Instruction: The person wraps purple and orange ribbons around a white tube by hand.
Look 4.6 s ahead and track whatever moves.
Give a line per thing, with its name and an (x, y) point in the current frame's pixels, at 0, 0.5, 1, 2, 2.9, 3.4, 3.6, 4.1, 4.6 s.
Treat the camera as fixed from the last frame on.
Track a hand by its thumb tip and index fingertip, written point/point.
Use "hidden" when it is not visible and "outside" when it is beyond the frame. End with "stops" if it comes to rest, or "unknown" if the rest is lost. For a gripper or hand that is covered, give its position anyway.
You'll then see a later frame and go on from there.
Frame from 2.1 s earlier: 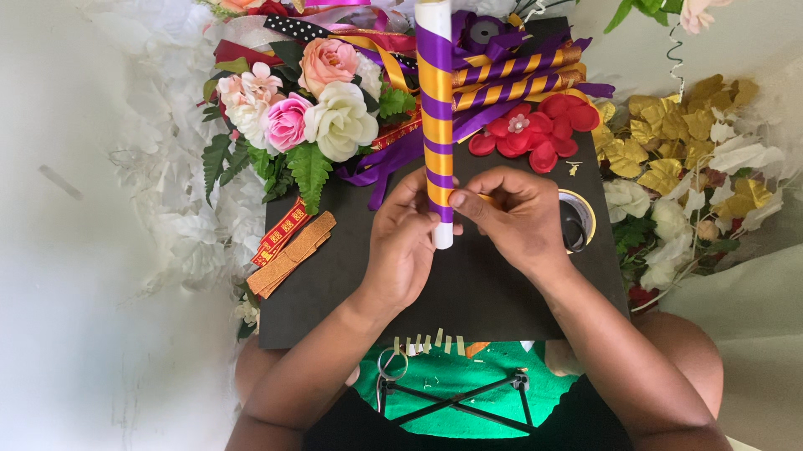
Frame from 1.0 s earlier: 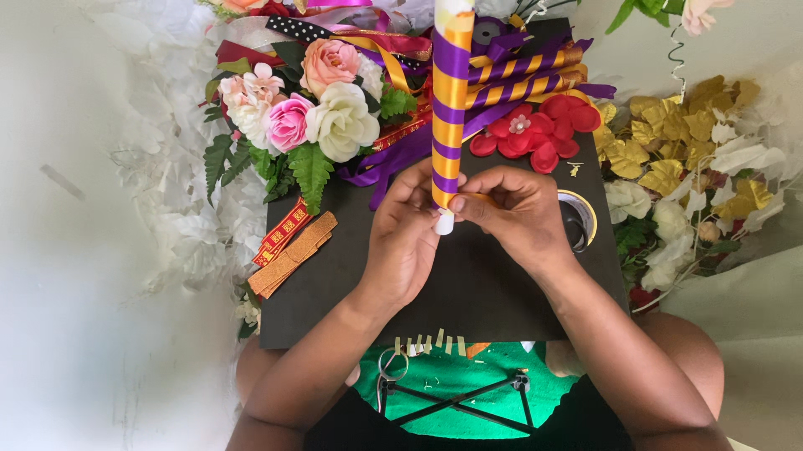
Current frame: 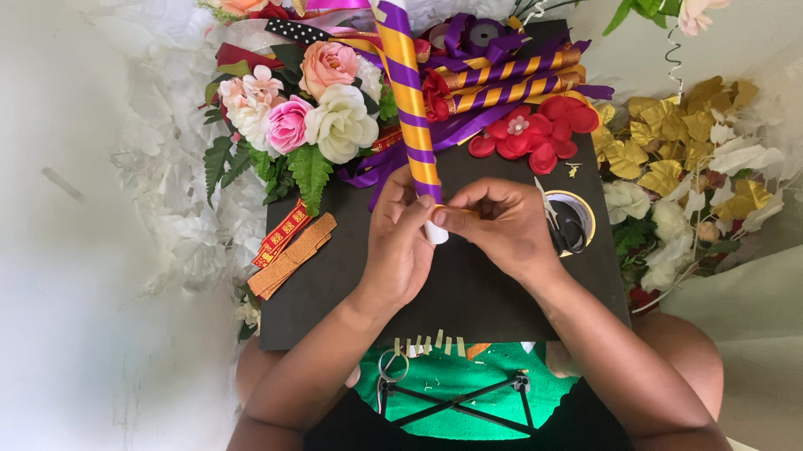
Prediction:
white tube wrapped in purple and orange ribbons: (415, 129) (416, 125) (405, 125) (401, 123) (393, 151) (404, 153) (406, 152) (396, 139) (388, 136)
small piece of tape: (460, 347) (460, 347) (460, 347) (460, 347) (460, 347) (460, 343) (474, 309) (501, 210) (465, 247)
left hand: (428, 198)/(425, 171) (429, 193)/(431, 160) (429, 191)/(426, 154) (451, 212)/(441, 156) (425, 214)/(418, 159) (431, 221)/(430, 167) (435, 226)/(433, 166) (441, 231)/(430, 155) (452, 237)/(429, 155)
right hand: (436, 218)/(446, 210) (445, 214)/(455, 202) (445, 210)/(454, 192) (455, 215)/(461, 192) (499, 309)/(499, 284) (464, 350)/(464, 350) (487, 315)/(478, 320) (514, 215)/(513, 207) (479, 247)/(467, 240)

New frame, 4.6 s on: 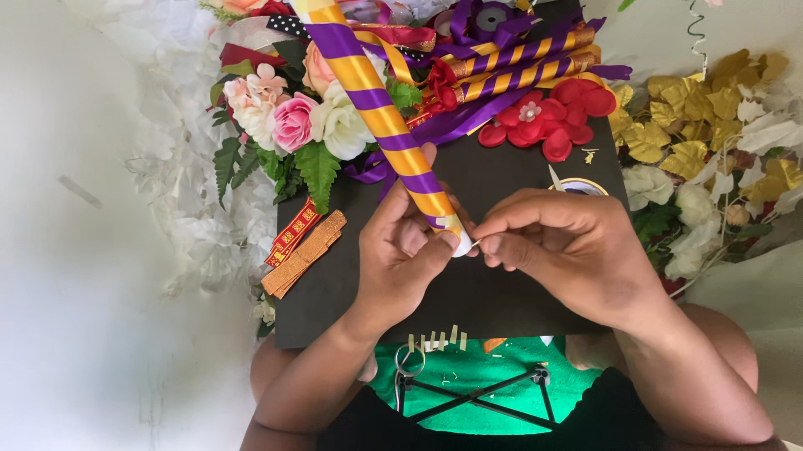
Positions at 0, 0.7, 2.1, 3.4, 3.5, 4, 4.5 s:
white tube wrapped in purple and orange ribbons: (391, 132) (414, 133) (415, 120) (410, 133) (411, 133) (412, 136) (404, 137)
small piece of tape: (474, 244) (474, 244) (471, 226) (464, 240) (465, 241) (470, 232) hidden
left hand: (461, 234)/(435, 150) (473, 251)/(454, 162) (458, 231)/(465, 172) (445, 223)/(465, 192) (447, 226)/(468, 192) (456, 218)/(462, 187) (457, 217)/(460, 182)
right hand: (489, 244)/(477, 237) (480, 250)/(484, 252) (467, 242)/(493, 172) (492, 251)/(466, 196) (468, 263)/(460, 194) (465, 258)/(457, 196) (455, 252)/(449, 198)

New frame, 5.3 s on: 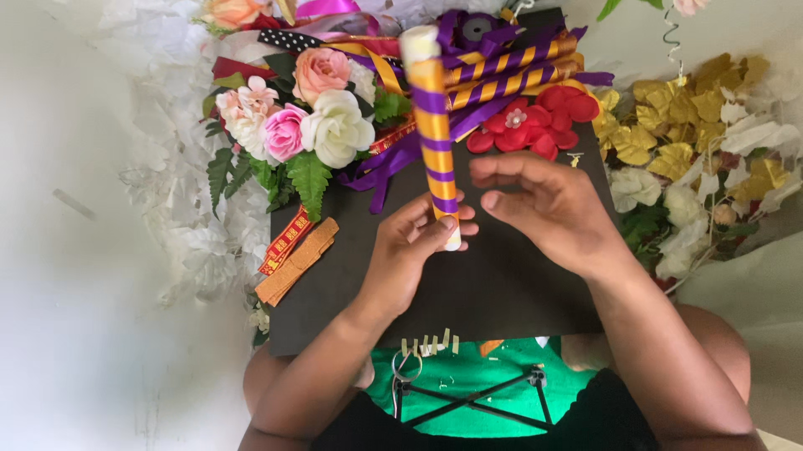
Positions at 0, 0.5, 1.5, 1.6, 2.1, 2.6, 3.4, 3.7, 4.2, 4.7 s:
white tube wrapped in purple and orange ribbons: (437, 148) (486, 200) (460, 201) (460, 201) (430, 221) (419, 244) stops
orange glitter ribbon strip: (299, 261) (299, 261) (299, 261) (299, 261) (299, 261) (299, 261) (299, 261) (315, 244) (313, 236) (375, 230)
left hand: (454, 220)/(462, 199) (443, 257)/(461, 239) (414, 242)/(420, 227) (412, 239)/(419, 225) (388, 253)/(387, 240) (386, 273)/(384, 251) (291, 243)/(300, 241) (308, 248)/(303, 260) (320, 236)/(318, 236) (385, 236)/(356, 219)
right hand: (485, 202)/(477, 170) (603, 122)/(544, 88) (545, 152)/(531, 137) (544, 151)/(531, 138) (515, 148)/(483, 167) (474, 229)/(467, 210) (458, 287)/(438, 245) (444, 438)/(449, 438) outside/(457, 444) (478, 343)/(466, 328)

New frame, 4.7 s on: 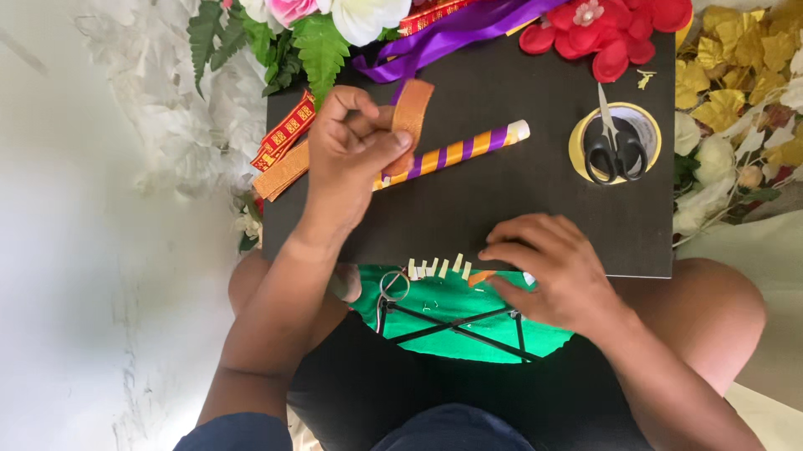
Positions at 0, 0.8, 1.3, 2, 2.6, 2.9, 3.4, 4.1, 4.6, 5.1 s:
orange glitter ribbon strip: (408, 125) (461, 146) (508, 194) (496, 177) (501, 184) (502, 186) (499, 182) (465, 179) (511, 178) (555, 170)
small piece of tape: (467, 269) (510, 225) (511, 211) (501, 198) (516, 186) (515, 179) (494, 175) (466, 168) (501, 159) (548, 126)
left hand: (412, 139)/(379, 114) (457, 178)/(468, 169) (505, 219)/(513, 213) (497, 191)/(501, 194) (497, 203)/(501, 151) (498, 203)/(504, 168) (504, 195)/(503, 185) (462, 171)/(468, 181) (498, 171)/(503, 160) (482, 160)/(475, 138)
right hand: (493, 274)/(485, 257) (505, 235)/(508, 233) (523, 223)/(511, 230) (502, 203)/(508, 188) (527, 187)/(530, 184) (520, 183)/(519, 179) (506, 180)/(516, 170) (483, 205)/(496, 173) (500, 181)/(508, 172) (551, 153)/(555, 149)

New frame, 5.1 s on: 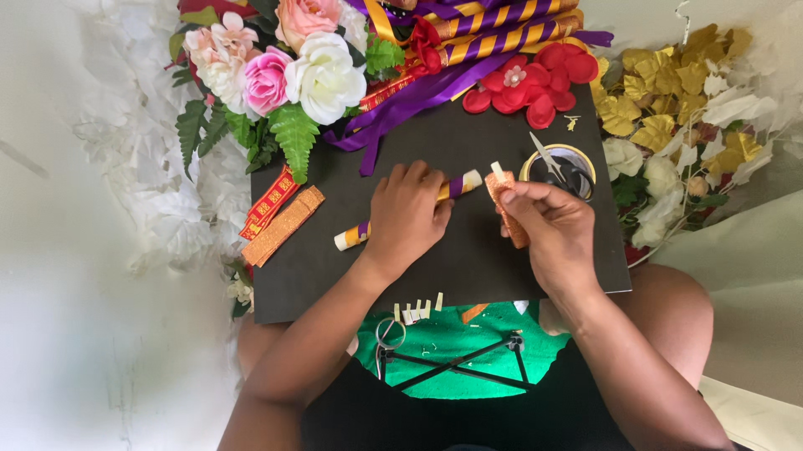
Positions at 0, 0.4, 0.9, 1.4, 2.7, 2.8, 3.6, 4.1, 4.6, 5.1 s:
white tube wrapped in purple and orange ribbons: (408, 210) (410, 205) (411, 213) (411, 212) (403, 225) (402, 226) (437, 208) (449, 200) (443, 227) (449, 232)
orange glitter ribbon strip: (506, 208) (495, 202) (483, 203) (478, 195) (463, 208) (459, 214) (481, 191) (486, 190) (484, 205) (493, 188)
left hand: (447, 205)/(438, 187) (452, 199)/(452, 167) (454, 202)/(455, 174) (456, 203)/(461, 174) (455, 192)/(450, 203) (454, 192)/(453, 204) (473, 212)/(476, 174) (470, 210)/(476, 170) (473, 241)/(489, 193) (471, 211)/(494, 184)
right hand: (503, 193)/(506, 189) (489, 192)/(498, 191) (473, 186)/(483, 192) (467, 190)/(488, 165) (456, 216)/(472, 208) (453, 224)/(469, 216) (476, 202)/(493, 188) (492, 199)/(509, 174) (492, 210)/(505, 193) (487, 202)/(511, 176)

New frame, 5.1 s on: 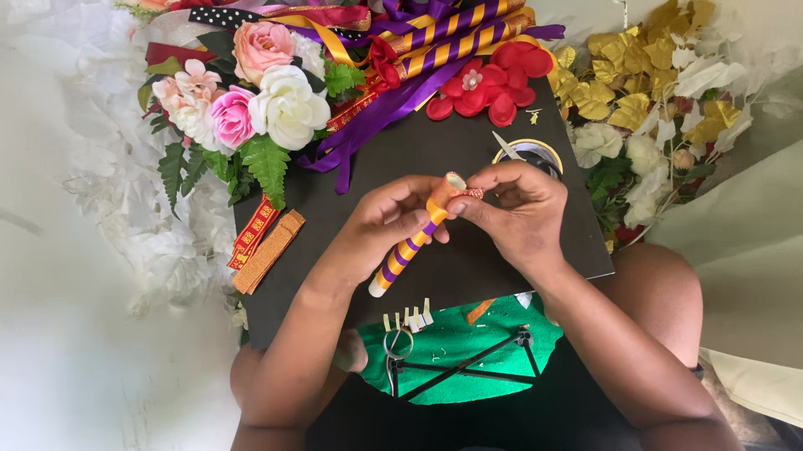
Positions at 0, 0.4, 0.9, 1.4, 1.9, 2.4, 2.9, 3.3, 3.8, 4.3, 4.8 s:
white tube wrapped in purple and orange ribbons: (415, 239) (409, 231) (408, 241) (415, 249) (400, 233) (356, 216) (363, 233) (370, 232) (389, 191) (396, 188) (390, 254)
orange glitter ribbon strip: (453, 192) (441, 185) (438, 204) (437, 186) (423, 172) (361, 142) (376, 155) (379, 161) (402, 177) (406, 176) (420, 205)
small piece of tape: (427, 307) (427, 307) (427, 307) (427, 307) (427, 307) (424, 307) (466, 155) (426, 153) (414, 199) (412, 192) (416, 198)
left hand: (430, 217)/(453, 187) (420, 201)/(447, 179) (421, 206)/(445, 192) (418, 191)/(449, 203) (417, 181)/(431, 188) (356, 151)/(377, 155) (365, 160)/(402, 165) (375, 168)/(385, 171) (403, 188)/(405, 175) (408, 193)/(411, 178) (407, 220)/(430, 213)
right hand: (451, 205)/(471, 178) (452, 196)/(460, 182) (448, 205)/(459, 189) (439, 195)/(443, 173) (442, 171)/(440, 151) (427, 314)/(427, 317) (475, 164)/(479, 165) (426, 167)/(435, 134) (420, 195)/(428, 200) (419, 184)/(428, 188) (428, 226)/(433, 199)

